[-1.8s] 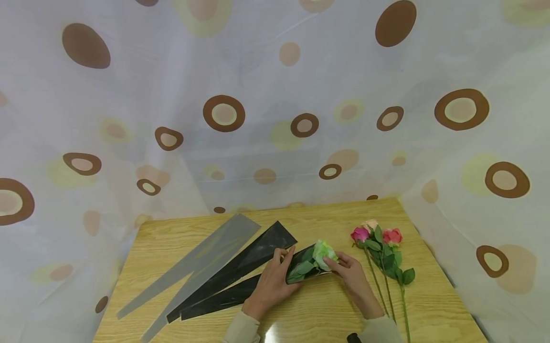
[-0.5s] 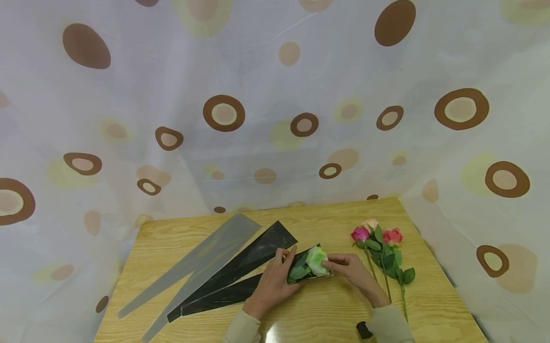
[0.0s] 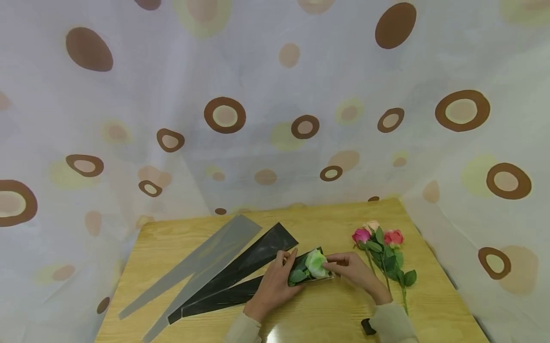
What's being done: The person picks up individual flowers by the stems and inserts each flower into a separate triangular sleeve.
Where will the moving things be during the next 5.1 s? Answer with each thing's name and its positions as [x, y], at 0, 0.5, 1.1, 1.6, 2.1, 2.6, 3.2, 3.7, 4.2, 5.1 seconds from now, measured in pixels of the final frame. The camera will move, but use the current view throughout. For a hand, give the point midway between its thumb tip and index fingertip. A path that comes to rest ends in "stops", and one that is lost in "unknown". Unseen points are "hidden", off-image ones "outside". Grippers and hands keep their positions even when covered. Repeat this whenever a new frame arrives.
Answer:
pale green rose: [313, 265] [313, 267] [311, 268] [309, 262] [317, 259] [318, 256] [326, 238] [309, 224] [305, 220] [311, 217]
black triangular flower sleeve: [257, 289] [259, 289] [260, 288] [259, 285] [267, 284] [274, 283] [289, 269] [294, 273] [308, 272] [328, 272]
left hand: [307, 262] [309, 262] [309, 261] [307, 256] [316, 254] [311, 252] [292, 257] [300, 264] [310, 261] [323, 261]
right hand: [328, 258] [328, 259] [325, 259] [334, 260] [288, 276] [292, 271] [304, 255] [304, 249] [310, 244] [329, 251]

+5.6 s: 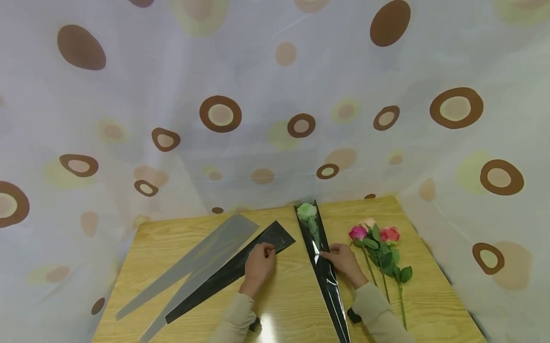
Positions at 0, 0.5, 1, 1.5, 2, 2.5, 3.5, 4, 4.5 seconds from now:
black triangular flower sleeve: [241, 263] [241, 263] [242, 262] [242, 264] [241, 269] [241, 272] [232, 279] [231, 283] [229, 286]
left hand: [282, 246] [258, 245] [263, 246] [264, 249] [265, 255] [266, 258] [289, 250] [285, 253] [284, 252]
right hand: [328, 250] [330, 247] [330, 238] [307, 245] [299, 247] [297, 250] [295, 258] [292, 257] [287, 254]

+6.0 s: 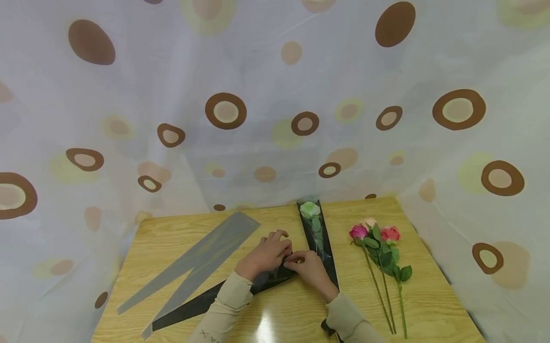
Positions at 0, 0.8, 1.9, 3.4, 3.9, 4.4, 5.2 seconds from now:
black triangular flower sleeve: [232, 290] [244, 270] [244, 273] [243, 275] stops
right hand: [291, 259] [296, 253] [297, 255] [302, 257] [310, 252] [318, 252] [310, 255]

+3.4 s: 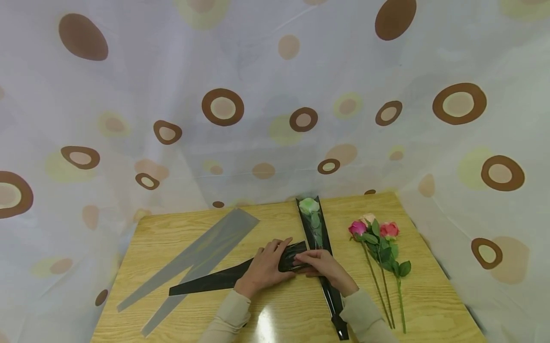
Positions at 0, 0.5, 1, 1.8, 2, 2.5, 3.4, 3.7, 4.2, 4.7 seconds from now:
black triangular flower sleeve: [242, 272] [242, 273] [241, 278] [242, 275] [243, 275] [250, 271] [252, 273] [248, 276] [247, 284] [245, 270]
left hand: [299, 252] [298, 251] [297, 252] [298, 252] [300, 253] [299, 254] [302, 242] [301, 244] [300, 240] [306, 238]
right hand: [301, 253] [309, 248] [317, 249] [309, 252] [309, 253] [311, 248] [309, 252] [307, 250] [302, 244] [302, 246]

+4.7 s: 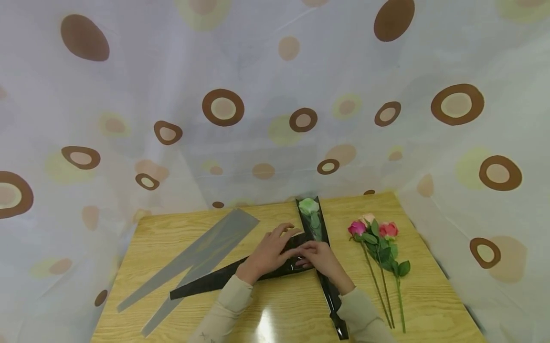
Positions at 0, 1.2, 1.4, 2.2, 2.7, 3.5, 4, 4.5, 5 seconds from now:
magenta rose: [363, 244] [363, 244] [363, 244] [363, 244] [363, 244] [363, 244] [361, 245] [356, 235] [355, 219]
left hand: [305, 238] [299, 257] [300, 257] [300, 258] [299, 257] [297, 257] stops
right hand: [302, 246] [308, 248] [308, 248] [311, 245] [342, 235] [369, 248] [368, 252] [360, 239] [356, 221]

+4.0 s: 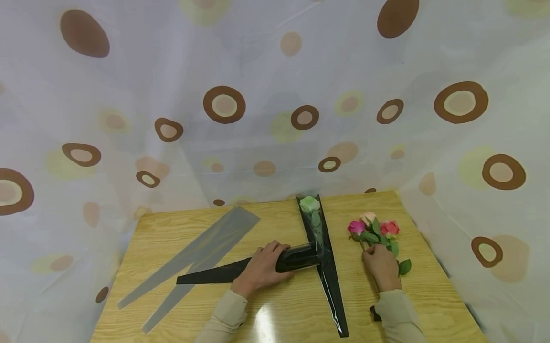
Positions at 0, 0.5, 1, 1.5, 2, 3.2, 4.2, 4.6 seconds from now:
magenta rose: [362, 244] [357, 234] [356, 218] [372, 212] [364, 216] [336, 228] [326, 233] [328, 233]
right hand: [369, 250] [361, 237] [357, 219] [371, 211] [359, 216] [331, 228] [328, 231] [333, 230]

